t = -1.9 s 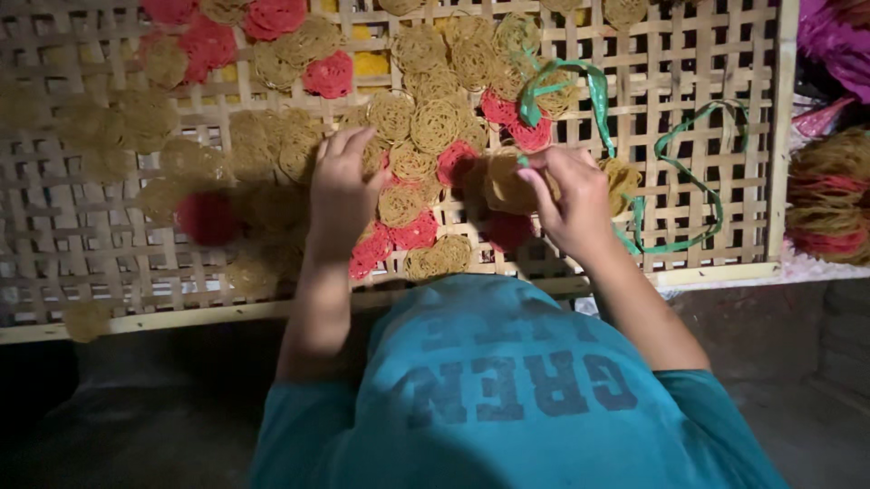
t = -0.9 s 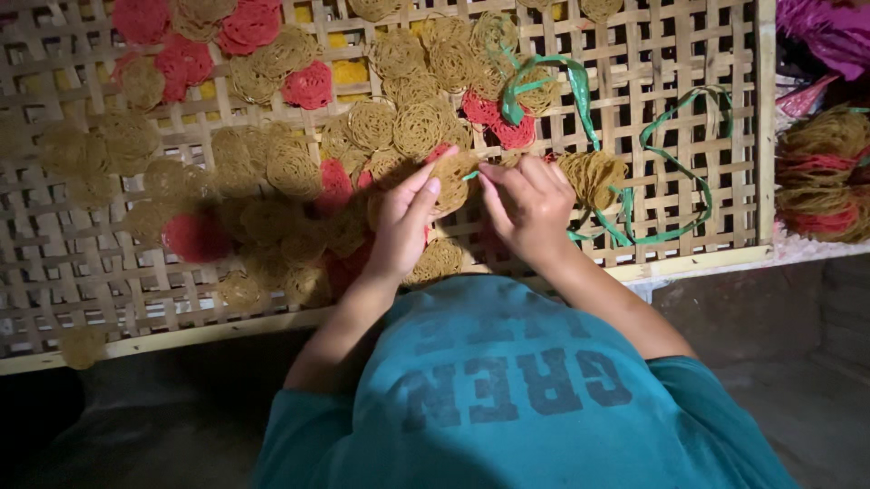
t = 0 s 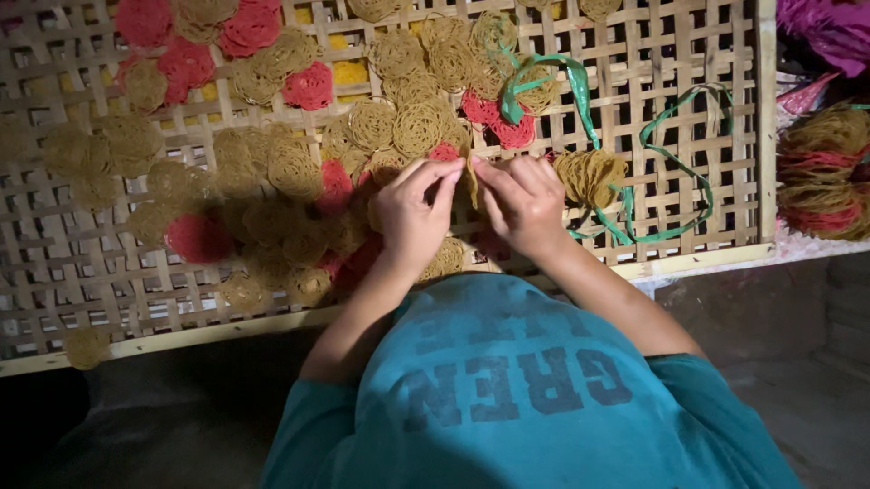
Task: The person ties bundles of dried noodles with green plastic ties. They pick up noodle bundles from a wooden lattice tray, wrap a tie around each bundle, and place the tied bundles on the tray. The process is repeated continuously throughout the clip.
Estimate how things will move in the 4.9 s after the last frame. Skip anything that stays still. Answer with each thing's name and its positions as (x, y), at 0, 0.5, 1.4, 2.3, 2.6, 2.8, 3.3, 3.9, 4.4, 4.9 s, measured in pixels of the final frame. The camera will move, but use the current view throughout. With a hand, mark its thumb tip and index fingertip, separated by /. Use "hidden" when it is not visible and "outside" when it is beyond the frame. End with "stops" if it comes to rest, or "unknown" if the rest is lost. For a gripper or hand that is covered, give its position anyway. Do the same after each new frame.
stack of noodle discs strung on a green plastic tie: (568, 178) (573, 173) (543, 173) (553, 183) (553, 188) (559, 190) (570, 185) (572, 182) (566, 191) (563, 192)
tan dried noodle disc: (341, 139) (341, 139) (341, 139) (341, 139) (341, 139) (341, 139) (339, 125) (333, 105) (423, 152) (440, 172)
left hand: (454, 174)/(457, 164) (468, 174)/(469, 148) (438, 176)/(451, 165) (448, 196)/(460, 177) (455, 201)/(469, 180) (458, 207)/(471, 187) (392, 130)/(358, 100) (330, 125)/(316, 102) (411, 178)/(407, 153) (428, 196)/(428, 161)
right hand: (484, 182)/(477, 160) (485, 180)/(482, 166) (493, 228)/(472, 199) (448, 198)/(443, 186) (449, 202)/(446, 193) (457, 196)/(457, 190) (484, 167)/(482, 169) (475, 161)/(475, 165) (447, 182)/(452, 176) (444, 184)/(449, 177)

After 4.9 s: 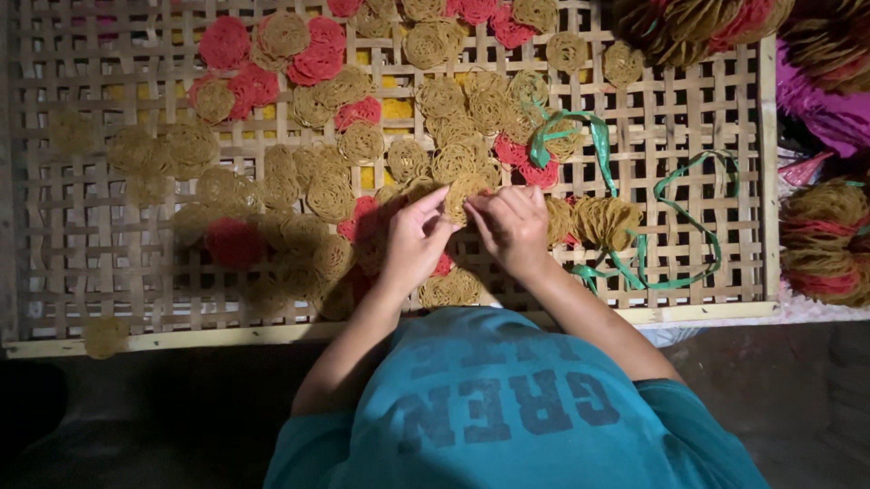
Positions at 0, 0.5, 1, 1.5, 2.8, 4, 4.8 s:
stack of noodle discs strung on a green plastic tie: (578, 221) (576, 219) (577, 216) (580, 216) (554, 208) (576, 214) (587, 224)
tan dried noodle disc: (465, 196) (468, 203) (468, 203) (474, 197) (497, 202) hidden hidden
tan dried noodle disc: (406, 160) (406, 160) (406, 160) (406, 160) (406, 160) (406, 160) (437, 175)
left hand: (450, 218)/(452, 187) (456, 200)/(460, 193) (455, 202)/(457, 193) (462, 206)/(462, 188) (476, 198)/(483, 195) (475, 213)/(475, 207) (422, 178)/(429, 163)
right hand: (468, 206)/(474, 200) (471, 213)/(478, 204) (472, 213)/(476, 201) (485, 200)/(487, 190) (535, 184)/(528, 167) (478, 210)/(476, 195) (494, 199)/(496, 194)

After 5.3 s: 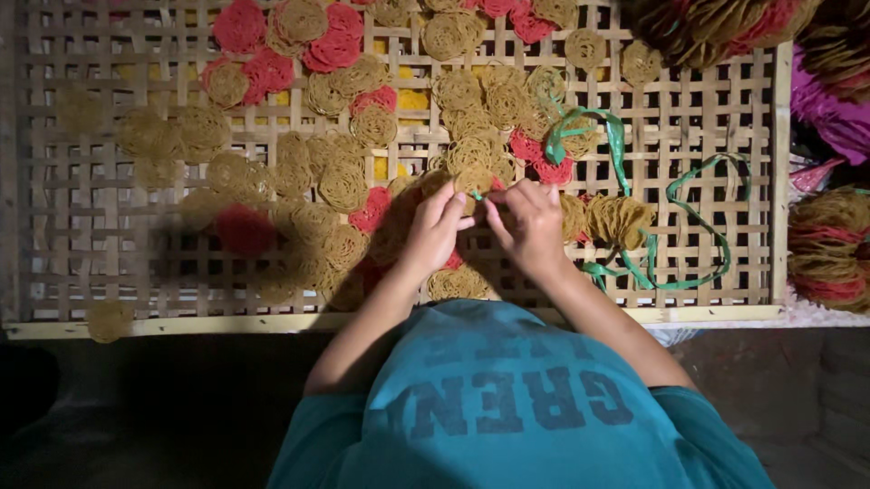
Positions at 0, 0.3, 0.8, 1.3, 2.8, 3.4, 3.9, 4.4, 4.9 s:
stack of noodle discs strung on a green plastic tie: (587, 220) (587, 219) (585, 221) (588, 223) (585, 223) (585, 225) (584, 222) (594, 212) (565, 206)
tan dried noodle disc: (472, 183) (483, 181) (474, 189) (476, 189) (482, 192) (484, 197) (488, 198) (492, 201) (496, 203)
left hand: (462, 194)/(473, 183) (468, 199)/(473, 176) (462, 197)/(469, 178) (467, 197)/(471, 174) (471, 203)/(469, 173) (471, 213)/(476, 193) (472, 199)/(474, 196) (491, 209)/(491, 180) (466, 201)/(482, 191)
right hand: (489, 206)/(494, 201) (486, 203)/(494, 198) (485, 208)/(493, 200) (490, 205)/(496, 200) (493, 201)/(498, 199) (494, 201)/(500, 201) (509, 204)/(512, 185) (491, 198)/(494, 190) (544, 249)/(527, 213)

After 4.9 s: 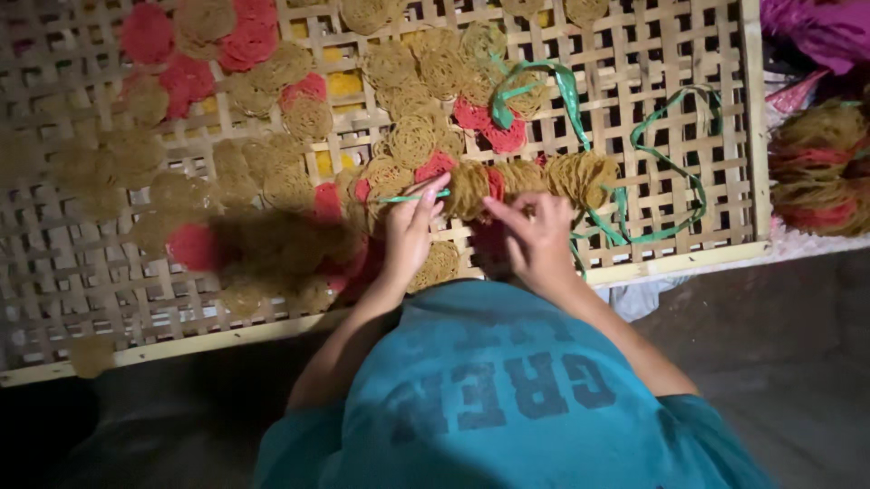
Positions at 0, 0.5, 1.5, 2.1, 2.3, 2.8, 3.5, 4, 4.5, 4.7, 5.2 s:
stack of noodle discs strung on a green plastic tie: (530, 182) (526, 185) (523, 189) (552, 200) (555, 206) (549, 202) (545, 193) (545, 200) (521, 192) (531, 189) (530, 189)
tan dried noodle disc: hidden hidden (262, 171) (262, 171) (262, 171) (261, 176) (263, 158) (296, 154) (416, 147) stops
left hand: (428, 191)/(445, 176) (417, 190)/(437, 177) (414, 188)/(439, 183) (457, 214)/(459, 202) (373, 177)/(366, 156) (280, 177)/(255, 158) (259, 163)/(246, 144) (305, 161)/(293, 142) (430, 200)/(445, 196) (426, 198)/(440, 193) (425, 197)/(436, 197)
right hand: (515, 230)/(490, 197) (503, 234)/(478, 205) (498, 229)/(473, 210) (453, 213)/(447, 200) (478, 199)/(470, 193) (486, 197)/(484, 195) (466, 201)/(463, 198) (479, 179)/(474, 177) (501, 183)/(488, 160) (515, 235)/(489, 209) (506, 248)/(492, 229)

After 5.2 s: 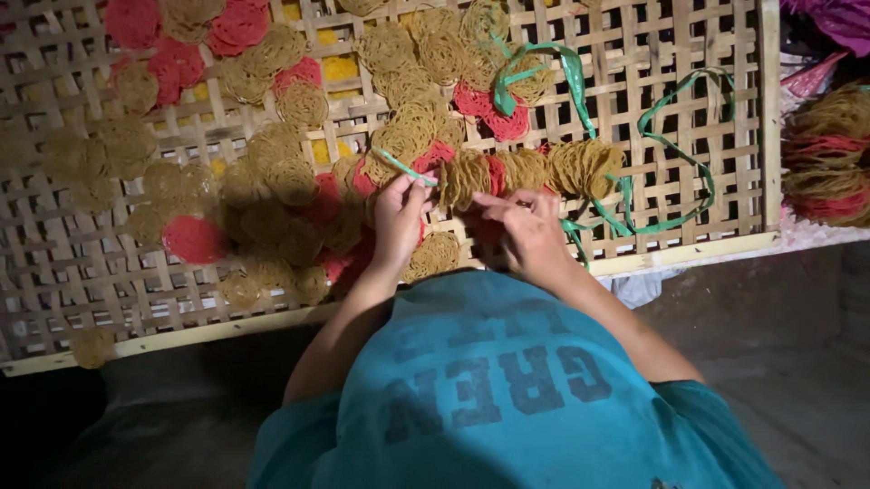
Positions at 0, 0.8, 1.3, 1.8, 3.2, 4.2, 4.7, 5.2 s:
stack of noodle discs strung on a green plastic tie: (530, 173) (553, 180) (558, 187) (552, 182) stops
tan dried noodle disc: (412, 126) (412, 126) (414, 150) (424, 168) (428, 166) (456, 188) hidden hidden
tan dried noodle disc: hidden hidden hidden hidden (411, 133) (411, 133) (415, 135) (422, 152)
left hand: (422, 180)/(434, 181) (459, 205)/(454, 191) (412, 160)/(393, 134) (408, 162)/(418, 138) (435, 184)/(430, 146) (446, 168)/(455, 161) (414, 141)/(403, 124) (406, 163)/(405, 141)
right hand: (505, 233)/(490, 213) (458, 189)/(454, 172) (467, 177)/(465, 170) (448, 182)/(447, 172) (448, 188)/(445, 175) (471, 176)/(469, 163) (486, 164)/(483, 160) (444, 173)/(449, 168)

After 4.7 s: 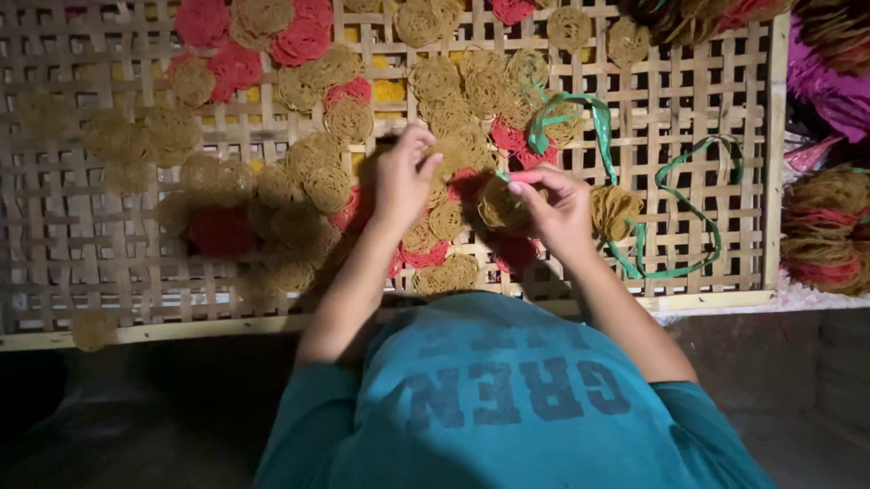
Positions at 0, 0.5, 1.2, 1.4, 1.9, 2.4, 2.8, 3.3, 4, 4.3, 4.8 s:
stack of noodle discs strung on a green plastic tie: (571, 208) (574, 209) (574, 208) (573, 208) (551, 207) (565, 200) (569, 212) (583, 208) stops
tan dried noodle disc: (446, 152) (453, 168) (469, 167) (470, 175) (483, 197) hidden hidden hidden hidden hidden hidden
red dried noodle disc: hidden hidden hidden hidden hidden outside outside (457, 139) (463, 155) stops
left hand: (444, 157)/(436, 141) (437, 176)/(438, 156) (456, 188)/(461, 152) (453, 191)/(466, 155) (466, 187)/(471, 181) (348, 16)/outside outside (429, 138)/(449, 128) (446, 163)/(457, 143) (444, 162)/(455, 144) (452, 166)/(458, 145)
right hand: (514, 186)/(511, 182) (476, 188)/(481, 185) (474, 191)/(481, 185) (476, 190)/(485, 187) (515, 186)/(512, 162) (506, 191)/(493, 189) (507, 193)/(492, 190) (493, 166)/(494, 161) (483, 173)/(488, 167) stops

